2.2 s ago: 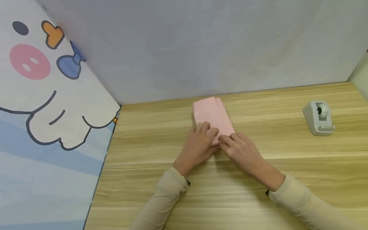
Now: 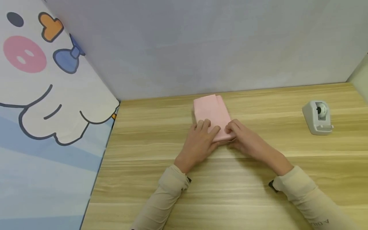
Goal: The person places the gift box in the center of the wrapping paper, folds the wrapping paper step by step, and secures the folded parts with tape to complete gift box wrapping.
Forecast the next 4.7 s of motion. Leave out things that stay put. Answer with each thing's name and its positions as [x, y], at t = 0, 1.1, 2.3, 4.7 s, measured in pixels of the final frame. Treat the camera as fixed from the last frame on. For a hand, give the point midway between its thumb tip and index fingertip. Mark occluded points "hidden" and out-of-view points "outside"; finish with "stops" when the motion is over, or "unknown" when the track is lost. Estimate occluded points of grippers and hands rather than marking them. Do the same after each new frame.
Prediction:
right hand: [223, 137] [225, 135] [311, 122] [318, 142]

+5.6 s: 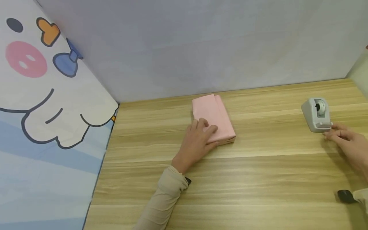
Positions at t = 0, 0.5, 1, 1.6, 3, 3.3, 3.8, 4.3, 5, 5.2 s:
small piece of clear tape: [316, 133] [311, 136] [279, 136] [229, 147] [219, 142] hidden hidden hidden hidden hidden

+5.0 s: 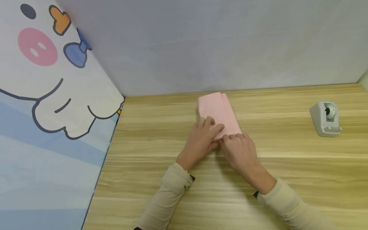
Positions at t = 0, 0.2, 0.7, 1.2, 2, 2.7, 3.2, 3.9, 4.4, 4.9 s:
left hand: [218, 134] [218, 134] [218, 134] [219, 134] [218, 135] [218, 133] [217, 134] [211, 125] [199, 121] [201, 124]
right hand: [220, 141] [221, 141] [224, 141] [232, 136] [231, 136] [229, 136] [229, 138] [233, 131] [230, 121] [232, 127]

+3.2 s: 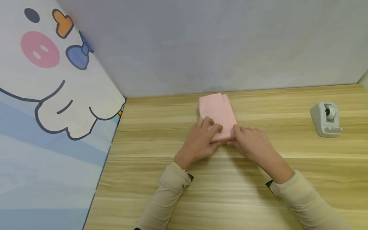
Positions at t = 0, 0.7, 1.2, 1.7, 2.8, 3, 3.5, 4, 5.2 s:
gift box in pink wrapping paper: [218, 119] [218, 119] [219, 120] [220, 122] [224, 152] stops
left hand: [217, 135] [211, 126] [199, 121] [201, 125] [209, 143] [208, 141] [207, 139] [206, 136] [205, 134]
right hand: [229, 139] [233, 132] [229, 121] [231, 128] [233, 152] [232, 147] [229, 141] stops

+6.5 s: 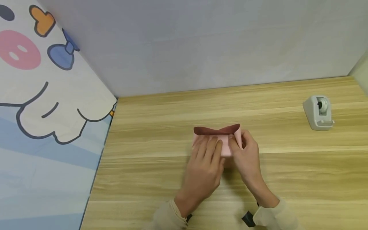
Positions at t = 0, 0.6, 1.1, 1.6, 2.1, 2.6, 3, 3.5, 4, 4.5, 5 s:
left hand: [217, 148] [224, 147] [225, 147] [224, 146] [228, 147] [228, 148] [229, 148] [227, 147] [228, 145] [214, 146] [201, 144]
right hand: [224, 134] [235, 148] [236, 144] [242, 133] [239, 138] [235, 140] [234, 136] [235, 143] [235, 129] [230, 132] [223, 135]

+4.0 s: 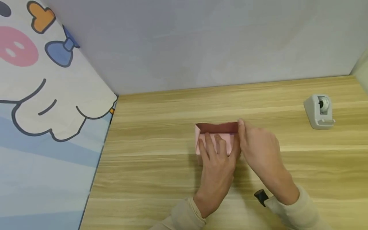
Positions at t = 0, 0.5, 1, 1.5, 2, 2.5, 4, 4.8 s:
left hand: [227, 144] [213, 145] [199, 143] [194, 144] [192, 140] [193, 135] [193, 135] [196, 139]
right hand: [234, 128] [230, 131] [222, 134] stops

